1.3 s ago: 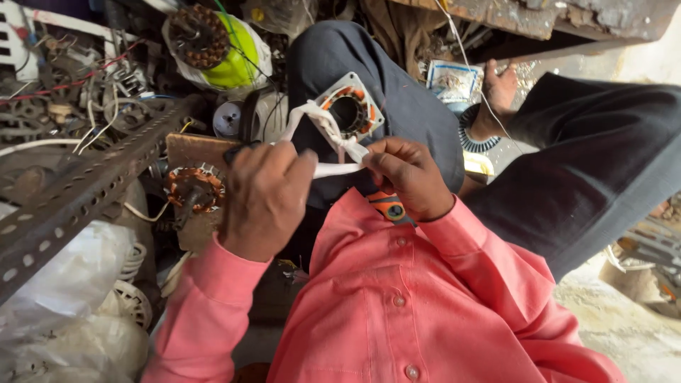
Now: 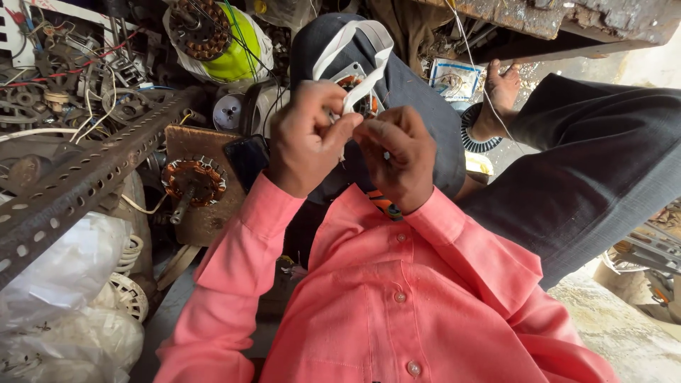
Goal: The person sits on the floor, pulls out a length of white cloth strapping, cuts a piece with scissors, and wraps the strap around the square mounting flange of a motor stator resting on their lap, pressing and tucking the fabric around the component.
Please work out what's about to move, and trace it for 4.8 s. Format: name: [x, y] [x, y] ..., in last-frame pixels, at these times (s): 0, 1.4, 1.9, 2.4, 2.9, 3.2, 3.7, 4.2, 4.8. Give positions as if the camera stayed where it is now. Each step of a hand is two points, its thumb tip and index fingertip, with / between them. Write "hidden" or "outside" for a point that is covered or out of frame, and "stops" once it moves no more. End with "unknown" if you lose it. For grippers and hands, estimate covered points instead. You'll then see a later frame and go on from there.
square motor stator with copper windings: [355, 96] [340, 110] stops
white cloth strap: [362, 74] [348, 172] [346, 154] [372, 169] [360, 199] [365, 184] [378, 241] [317, 181] [323, 180]
left hand: [354, 118]/[338, 100] [351, 217]/[345, 215] [351, 199]/[352, 191] [349, 142]/[352, 134] [352, 137]/[351, 129] [364, 192]/[365, 161] [368, 247]/[359, 228] [393, 224]/[387, 180] [395, 202]/[390, 163]
right hand: [358, 135]/[362, 128] [349, 142]/[349, 130] [359, 162]/[353, 165] [382, 165]/[372, 184] [398, 148]/[388, 182] [369, 216]/[368, 212] [484, 242]/[482, 227] [402, 198]/[394, 191] [393, 193]/[382, 184]

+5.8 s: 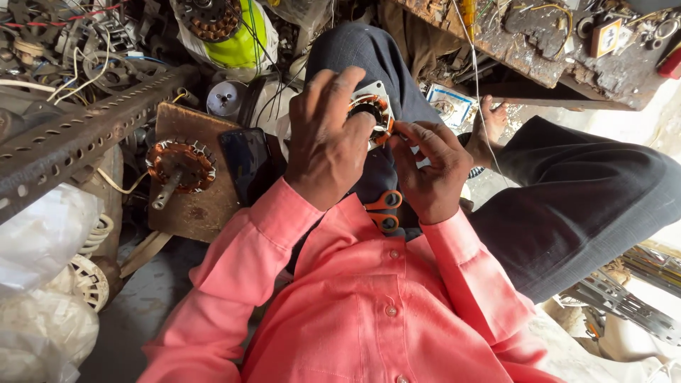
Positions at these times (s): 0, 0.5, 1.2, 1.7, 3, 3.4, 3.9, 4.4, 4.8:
white cloth strap: [285, 130] [380, 145] [310, 142] [371, 134] [503, 170] [380, 154] [418, 176] [406, 145] [391, 159]
left hand: [366, 123]/[358, 127] [369, 140]/[369, 139] [378, 172]/[379, 168] [366, 122]/[361, 123] [369, 180]/[375, 135] [375, 171]/[374, 128] [373, 167]/[379, 120] [371, 150]/[368, 133] [364, 152]/[363, 134]
right hand: [395, 139]/[400, 122] [407, 156]/[419, 136] [395, 173]/[389, 188] [404, 148]/[407, 133] [620, 218]/[635, 205] [408, 148]/[420, 125] [489, 156]/[482, 150] [425, 143]/[411, 144] [383, 178]/[391, 147]

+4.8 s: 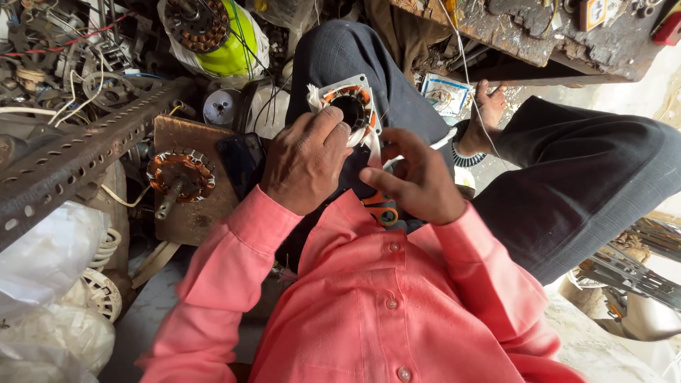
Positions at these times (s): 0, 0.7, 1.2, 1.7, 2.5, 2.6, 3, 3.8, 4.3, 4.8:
square motor stator with copper windings: [347, 109] [334, 101] [333, 102] [341, 113] [357, 118] [348, 112] stops
white cloth strap: [377, 154] [380, 163] [385, 166] [386, 174] [384, 172] [382, 175] [411, 251] [328, 168] [321, 162] [350, 152]
left hand: [348, 150]/[344, 132] [332, 139]/[329, 121] [348, 153]/[354, 145] [316, 172]/[318, 172] [344, 144]/[347, 138] [349, 153]/[357, 139] [372, 246]/[373, 234] [369, 203]/[374, 170] [353, 179]/[355, 140] [352, 174]/[354, 168]
right hand: [371, 173]/[376, 142] [461, 159]/[445, 190] [450, 145]/[443, 182] [450, 159]/[441, 189] [392, 187]/[382, 194] [390, 189]/[378, 191] [476, 254]/[481, 265] [371, 197]/[367, 192] [365, 199]/[367, 166] [369, 172]/[367, 186]

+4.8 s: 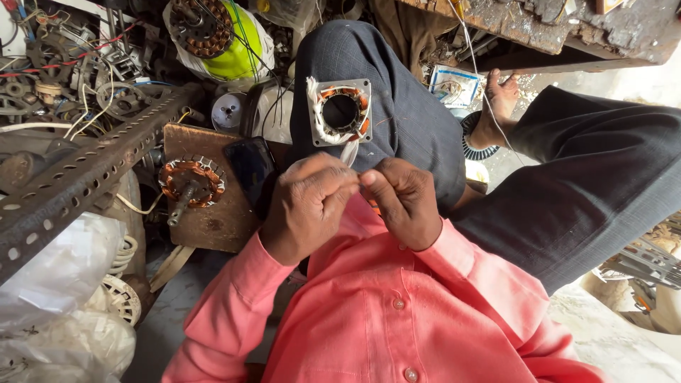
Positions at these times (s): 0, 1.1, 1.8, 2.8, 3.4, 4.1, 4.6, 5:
square motor stator with copper windings: [342, 112] [346, 108] [330, 109] [330, 109] [328, 108] [325, 114] [331, 116] [331, 114]
white cloth strap: [349, 155] [373, 135] [326, 105] [305, 97] [320, 98] [401, 179] [359, 149] [360, 151]
left hand: [352, 177]/[353, 171] [325, 125]/[334, 112] [317, 169]/[289, 148] [316, 114]/[301, 107] [339, 140]/[339, 129] [341, 141]/[339, 132] [348, 144]/[339, 135] [355, 143]/[355, 127]
right hand: [369, 174]/[368, 188] [431, 154]/[433, 151] [366, 155]/[368, 153] [358, 138]/[343, 131] [355, 149]/[375, 132] [451, 229]/[459, 194] [366, 163]/[361, 160] [362, 166]/[366, 169]

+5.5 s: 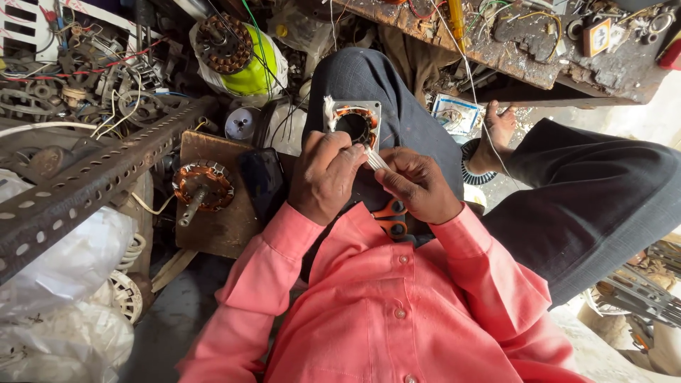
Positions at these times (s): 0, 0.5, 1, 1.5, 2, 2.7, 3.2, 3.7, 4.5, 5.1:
white cloth strap: [376, 160] [378, 192] [261, 181] [364, 200] [358, 167] [362, 172] [363, 173] [382, 154] [344, 133] [343, 150]
left hand: [363, 155]/[362, 145] [368, 183]/[380, 166] [285, 190]/[296, 184] [349, 204]/[343, 201] [367, 197]/[372, 178] [349, 131]/[347, 131] [363, 142]/[359, 142] [357, 144]/[349, 127] [328, 159]/[302, 148] [364, 166]/[358, 163]
right hand: [381, 174]/[374, 175] [390, 207]/[389, 209] [373, 191]/[363, 177] [390, 201]/[385, 194] [375, 191]/[378, 192] [370, 183]/[368, 186] [375, 155]/[382, 153] [432, 170]/[438, 170] [368, 170]/[373, 159] [386, 159]/[375, 151]

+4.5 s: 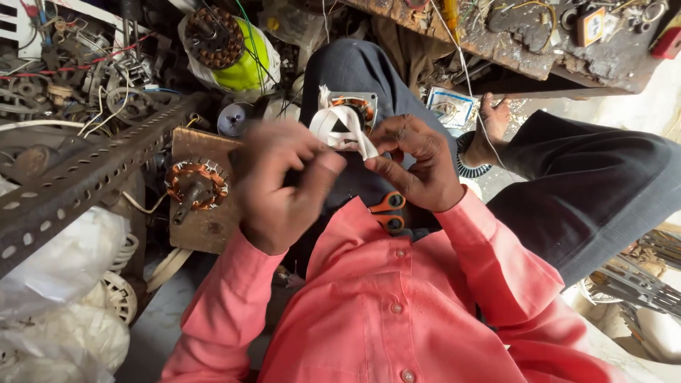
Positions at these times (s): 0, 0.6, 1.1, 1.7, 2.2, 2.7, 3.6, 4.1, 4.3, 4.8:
white cloth strap: [346, 126] [344, 143] [347, 131] [328, 100] [334, 99] [465, 183] [381, 139] [391, 137] [397, 133] [400, 138]
left hand: [330, 154]/[301, 142] [366, 160]/[360, 157] [358, 147]/[349, 145] [328, 124]/[321, 116] [377, 142]/[370, 127] [372, 141]/[364, 128] [374, 140]/[362, 127] [379, 141]/[375, 133] [377, 136]/[372, 128] [381, 134]/[374, 131]
right hand: [370, 164]/[376, 152] [388, 152]/[377, 144] [382, 139]/[382, 132] [374, 143]/[359, 129] [379, 150]/[391, 125] [538, 221]/[548, 220] [399, 138]/[398, 148] [408, 131]/[406, 149] [402, 130]/[401, 139] [435, 128]/[424, 141]

